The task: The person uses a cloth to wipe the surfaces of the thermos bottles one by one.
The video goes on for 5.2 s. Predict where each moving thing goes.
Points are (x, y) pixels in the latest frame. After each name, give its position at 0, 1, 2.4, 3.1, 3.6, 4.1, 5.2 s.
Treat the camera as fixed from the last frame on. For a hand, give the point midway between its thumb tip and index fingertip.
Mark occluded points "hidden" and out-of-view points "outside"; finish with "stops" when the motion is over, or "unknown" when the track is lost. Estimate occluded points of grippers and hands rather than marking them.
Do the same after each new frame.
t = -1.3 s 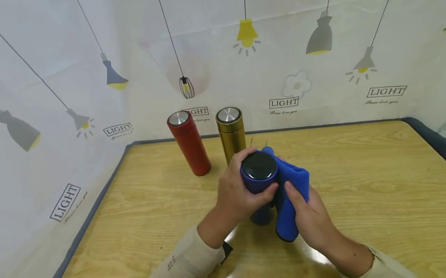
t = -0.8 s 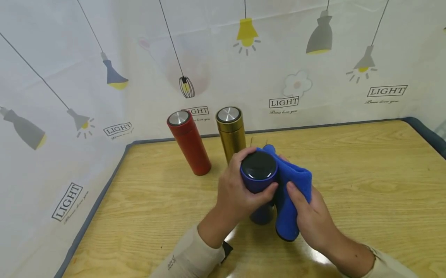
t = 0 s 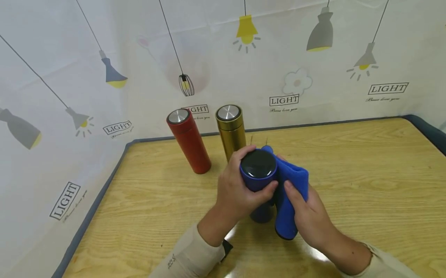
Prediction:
left hand: (264, 162) (264, 162) (262, 163) (258, 171) stops

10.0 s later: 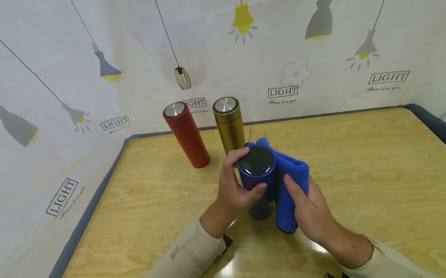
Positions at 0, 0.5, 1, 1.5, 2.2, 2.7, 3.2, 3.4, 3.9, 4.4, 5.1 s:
left hand: (254, 166) (257, 165) (258, 164) (254, 165) (258, 165) (257, 159) (263, 156) (261, 157) stops
right hand: (278, 163) (277, 163) (277, 163) (275, 164) (279, 164) (286, 164) (288, 164) (286, 165) (283, 163) (281, 162) (275, 166)

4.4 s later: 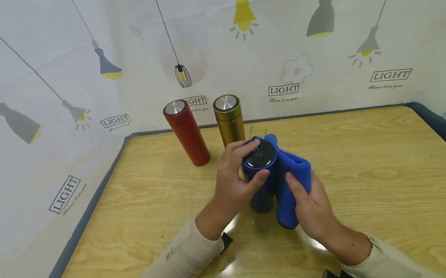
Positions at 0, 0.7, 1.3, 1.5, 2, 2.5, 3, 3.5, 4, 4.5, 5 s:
blue cleaning cloth: (289, 177) (287, 184) (288, 183) (288, 183) (288, 183) (287, 185) (286, 185) (286, 185) (286, 186) (286, 185) (287, 179)

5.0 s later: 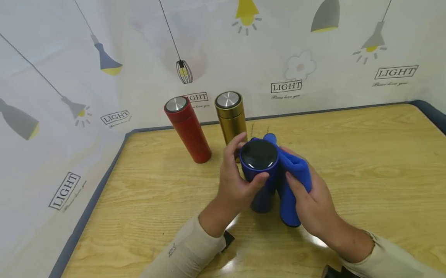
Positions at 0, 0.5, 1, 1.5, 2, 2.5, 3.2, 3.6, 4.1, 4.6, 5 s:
blue thermos bottle with black lid: (261, 173) (259, 174) (259, 180) (260, 186) (261, 188) (260, 189) (259, 185) (259, 181) (259, 182) (260, 177) (260, 175)
blue cleaning cloth: (290, 178) (277, 147) (266, 148) (271, 152) (272, 153) (271, 158) (272, 157) (271, 155) (270, 155) (274, 157) (276, 157)
right hand: (280, 158) (272, 140) (259, 159) (255, 167) (256, 170) (260, 175) (261, 171) (264, 168) (261, 168) (268, 163) (269, 158)

